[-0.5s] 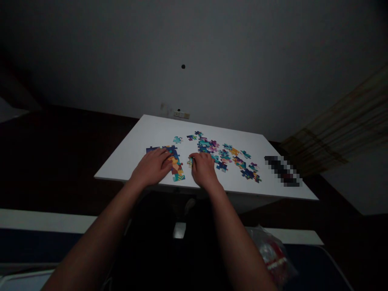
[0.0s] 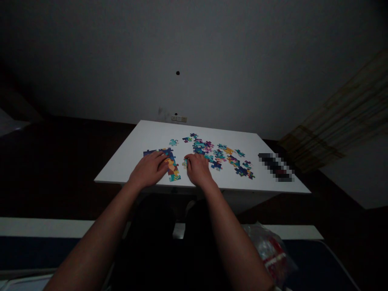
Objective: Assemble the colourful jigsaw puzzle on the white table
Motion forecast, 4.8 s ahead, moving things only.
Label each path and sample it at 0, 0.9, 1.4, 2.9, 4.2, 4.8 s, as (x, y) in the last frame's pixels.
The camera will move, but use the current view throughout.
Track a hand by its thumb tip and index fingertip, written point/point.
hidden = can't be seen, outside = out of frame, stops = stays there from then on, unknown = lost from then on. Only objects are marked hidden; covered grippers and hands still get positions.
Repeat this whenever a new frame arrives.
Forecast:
left hand: (168, 165)/(168, 158) (169, 165)/(167, 153) (171, 162)/(169, 152) (215, 157)/(205, 147) (218, 156)/(211, 145) (218, 155)/(211, 145)
right hand: (190, 161)/(184, 159) (194, 163)/(188, 158) (197, 161)/(191, 157) (227, 149)/(228, 147) (242, 159)/(231, 151) (240, 160)/(235, 156)

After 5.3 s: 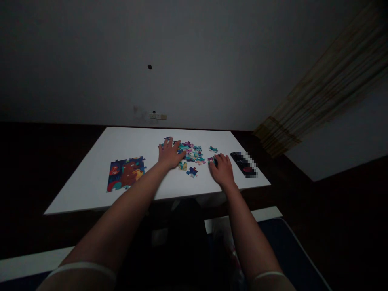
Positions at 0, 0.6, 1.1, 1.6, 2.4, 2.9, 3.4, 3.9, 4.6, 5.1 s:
partly assembled jigsaw section: (126, 174) (126, 174) (126, 174) (126, 174) (126, 174) (126, 174) (128, 175) (145, 169) stops
pile of loose jigsaw pieces: (189, 154) (195, 154) (198, 154) (196, 154) (201, 152) stops
left hand: (185, 151)/(179, 142) (192, 150)/(186, 141) (196, 152)/(191, 142) (199, 163)/(192, 150) (197, 151)/(190, 141) (196, 144)/(190, 136) (143, 179)/(142, 166) (161, 173)/(160, 162) (161, 174)/(159, 164) (156, 174)/(156, 161)
right hand: (213, 163)/(215, 156) (205, 155)/(208, 150) (209, 154)/(206, 151) (208, 156)/(202, 153) (211, 154)/(205, 153) (217, 154)/(211, 149) (219, 152)/(213, 152) (214, 165)/(211, 161) (217, 164)/(216, 159) (218, 164)/(221, 158)

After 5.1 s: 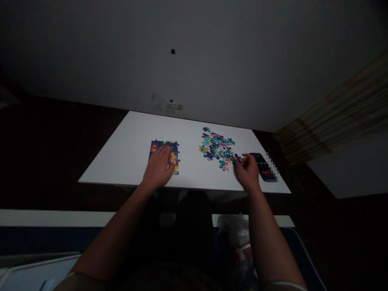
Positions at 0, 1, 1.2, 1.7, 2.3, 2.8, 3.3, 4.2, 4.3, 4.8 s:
teal and pink jigsaw piece: (242, 159) (185, 168) (184, 168) stops
left hand: (172, 161)/(172, 149) (170, 172)/(171, 157) (170, 171)/(171, 157) (170, 171)/(171, 157) stops
right hand: (236, 161)/(239, 156) (186, 168)/(180, 165) (185, 169)/(180, 167) (189, 172)/(180, 171) (180, 173)/(176, 169) stops

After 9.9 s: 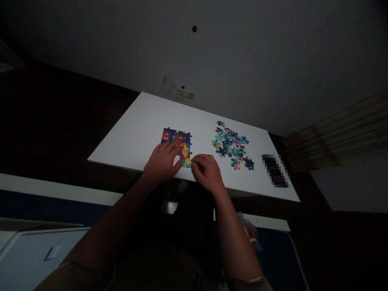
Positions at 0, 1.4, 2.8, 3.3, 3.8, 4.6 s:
right hand: (193, 164)/(188, 163) (192, 164)/(188, 163) (192, 165)/(188, 164) (202, 165)/(192, 156) (194, 166)/(190, 160) (193, 164)/(188, 164)

